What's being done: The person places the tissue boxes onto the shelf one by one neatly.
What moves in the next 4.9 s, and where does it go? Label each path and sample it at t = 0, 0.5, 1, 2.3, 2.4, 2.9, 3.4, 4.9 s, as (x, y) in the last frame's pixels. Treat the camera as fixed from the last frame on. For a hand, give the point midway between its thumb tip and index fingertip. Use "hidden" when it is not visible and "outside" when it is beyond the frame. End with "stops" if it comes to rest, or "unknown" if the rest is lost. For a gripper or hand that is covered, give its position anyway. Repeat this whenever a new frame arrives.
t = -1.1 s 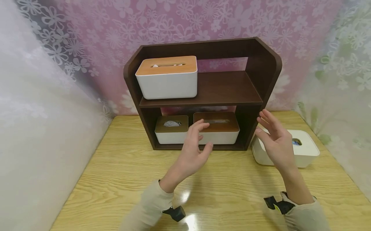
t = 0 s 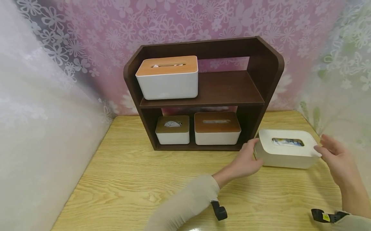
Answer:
cream white tissue box: (287, 148) (289, 149) (291, 149) (298, 142) (295, 139) (280, 129) (251, 114) (237, 94)
left hand: (263, 149) (267, 149) (268, 151) (265, 147) (263, 145) (247, 139) (223, 125) (210, 102)
right hand: (320, 139) (313, 149) (315, 151) (334, 151) (332, 151) (316, 141) (287, 126) (277, 104)

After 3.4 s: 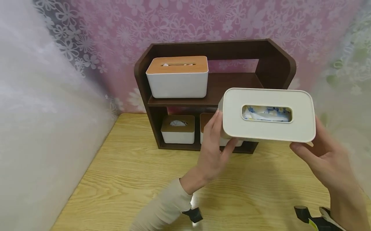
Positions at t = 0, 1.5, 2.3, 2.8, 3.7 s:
cream white tissue box: (267, 116) (251, 95) (250, 92) (249, 89) (246, 83)
left hand: (233, 126) (221, 103) (219, 100) (219, 99) (224, 104)
right hand: (298, 129) (288, 107) (287, 100) (282, 100) (271, 104)

